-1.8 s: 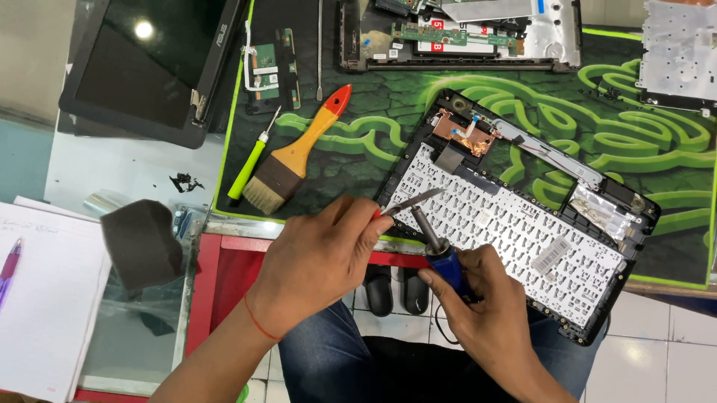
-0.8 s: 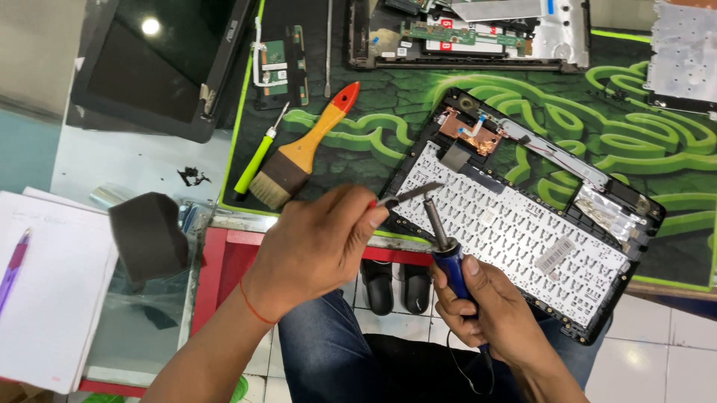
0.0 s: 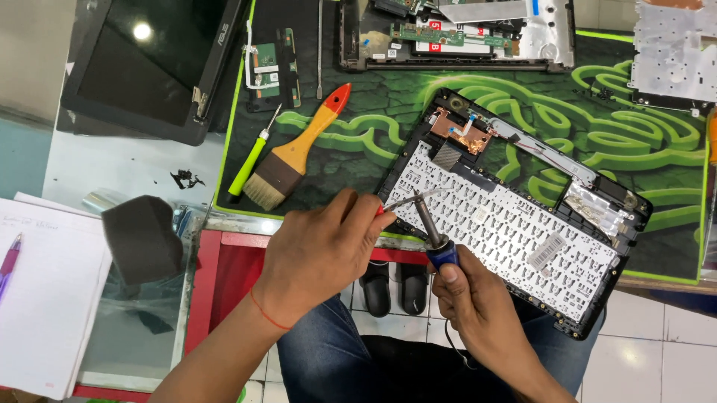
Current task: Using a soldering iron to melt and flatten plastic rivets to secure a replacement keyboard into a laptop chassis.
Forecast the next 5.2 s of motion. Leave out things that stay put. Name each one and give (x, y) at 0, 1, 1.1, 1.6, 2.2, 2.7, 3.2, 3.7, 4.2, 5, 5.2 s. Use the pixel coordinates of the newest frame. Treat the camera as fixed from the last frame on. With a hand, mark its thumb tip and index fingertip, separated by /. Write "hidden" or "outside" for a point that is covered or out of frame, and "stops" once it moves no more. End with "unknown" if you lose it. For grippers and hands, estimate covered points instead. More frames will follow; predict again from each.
blue soldering iron: (444, 260) (449, 268) (455, 269) (456, 272) (480, 284) (448, 273) (284, 236) (331, 234) (340, 227) (346, 220) (348, 217)
red utility knife: (379, 210) (375, 201) (380, 208) (381, 209) (332, 155) (335, 166) stops
left hand: (387, 215)/(363, 213) (381, 212)/(366, 211) (382, 209)/(364, 210) (383, 215)/(369, 212) (349, 168)/(340, 143) (448, 296)/(476, 289) (313, 223)/(289, 225) (350, 221)/(339, 223) (353, 215)/(343, 227) (362, 206)/(349, 223) (364, 202)/(350, 221)
right hand: (447, 263)/(443, 284) (466, 260)/(445, 294) (469, 256)/(459, 290) (467, 266)/(477, 298) (496, 284)/(491, 319) (447, 320)/(444, 265) (459, 196)/(455, 160) (413, 180)/(404, 173) (416, 180)/(403, 176) (417, 182)/(400, 171) (417, 184)/(399, 171)

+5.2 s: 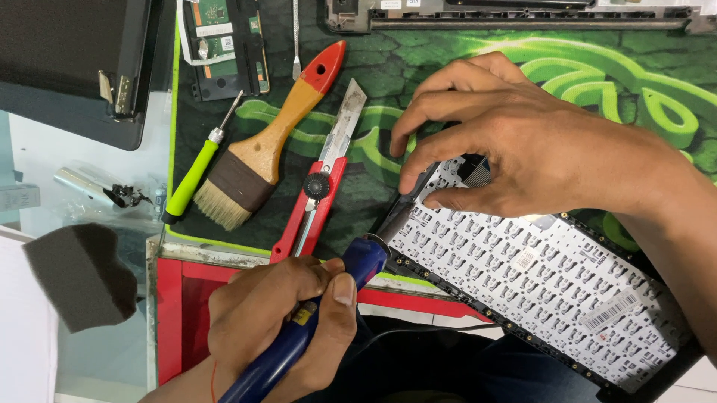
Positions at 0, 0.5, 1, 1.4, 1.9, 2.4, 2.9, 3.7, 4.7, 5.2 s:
blue soldering iron: (323, 300) (342, 302) (342, 304) (354, 313) (337, 310) (280, 283) (279, 266) (235, 321) (292, 318) (307, 319)
left hand: (346, 279)/(327, 302) (359, 281)/(336, 322) (354, 280)/(341, 298) (362, 295)/(346, 311) (350, 296)/(336, 303) (296, 246)/(277, 287) (296, 224)/(276, 271) (246, 268)/(227, 325) (314, 283)/(293, 311) (323, 292)/(315, 312)
right hand: (432, 216)/(408, 199) (430, 216)/(407, 199) (429, 217)/(407, 199) (428, 217)/(405, 198) (429, 216)/(404, 195) (427, 214)/(418, 195) (427, 211)/(422, 192) (444, 203)/(412, 211) (465, 213)/(423, 218) (466, 218)/(424, 212)

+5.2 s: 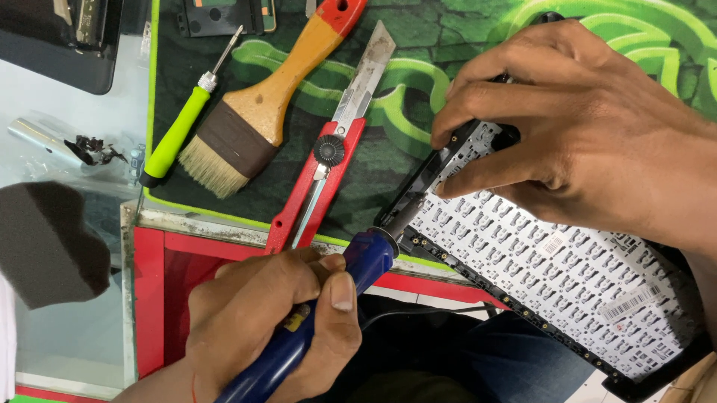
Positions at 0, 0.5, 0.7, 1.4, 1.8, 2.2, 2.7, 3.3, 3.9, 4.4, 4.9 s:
blue soldering iron: (320, 302) (332, 309) (329, 321) (371, 313) (360, 310) (360, 313) (372, 308) (365, 307) (368, 309) (374, 316) (358, 318)
left hand: (341, 271)/(328, 294) (355, 290)/(342, 286) (356, 304)/(342, 282) (397, 322)/(377, 312) (394, 309)/(382, 284) (393, 310)/(376, 301) (367, 339)/(407, 311) (386, 341)/(375, 310) (365, 343)/(400, 322) (384, 336)/(402, 329) (357, 344)/(358, 301)
right hand: (492, 195)/(448, 185) (489, 194)/(446, 188) (494, 192)/(447, 189) (490, 194)/(447, 186) (494, 183)/(451, 193) (495, 175)/(451, 199) (492, 185)/(450, 196) stops

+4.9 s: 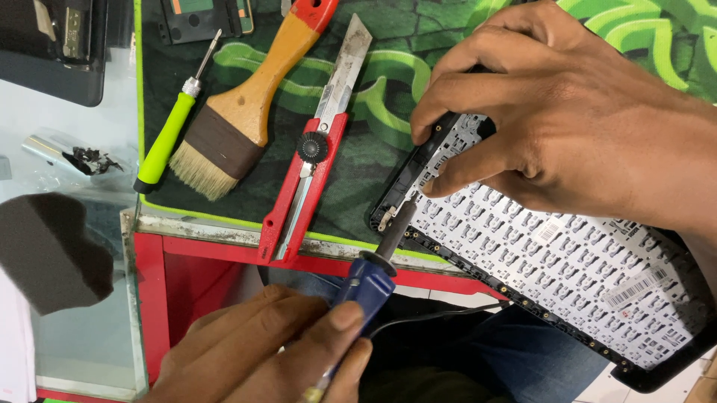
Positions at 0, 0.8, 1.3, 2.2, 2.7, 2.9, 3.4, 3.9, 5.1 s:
blue soldering iron: (347, 317) (262, 270) (263, 267) (279, 286) (297, 296) (304, 300) (326, 314) (325, 311) (310, 316)
left hand: (349, 342)/(345, 301) (274, 222)/(265, 271) (277, 217)/(273, 267) (302, 262)/(275, 284) (326, 293)/(315, 261) (335, 301)/(323, 272) (357, 309)/(349, 289) (353, 309)/(346, 286) (326, 315)/(323, 293)
right hand: (476, 179)/(440, 191) (488, 180)/(441, 193) (488, 180)/(440, 192) (484, 174)/(441, 194) (480, 182)/(438, 186) (485, 182)/(440, 188) (486, 175)/(443, 188) (486, 174)/(445, 189) (460, 167)/(432, 179)

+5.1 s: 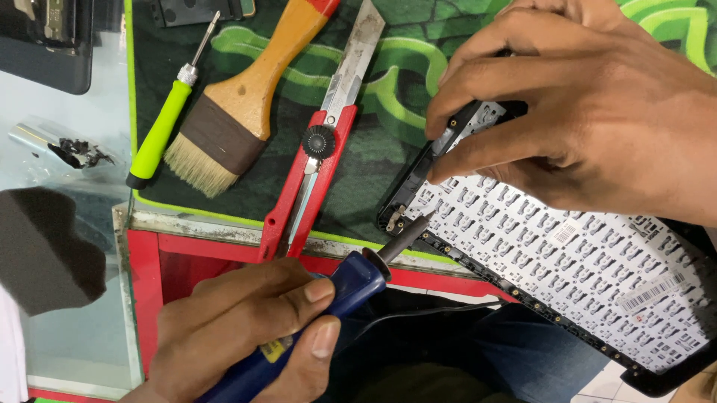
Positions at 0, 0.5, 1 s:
blue soldering iron: (311, 319) (325, 309) (360, 306)
left hand: (328, 318)/(326, 294) (354, 307)/(346, 283) (392, 302)/(380, 289)
right hand: (471, 162)/(441, 174) (456, 190)/(442, 171) (449, 179)/(408, 145)

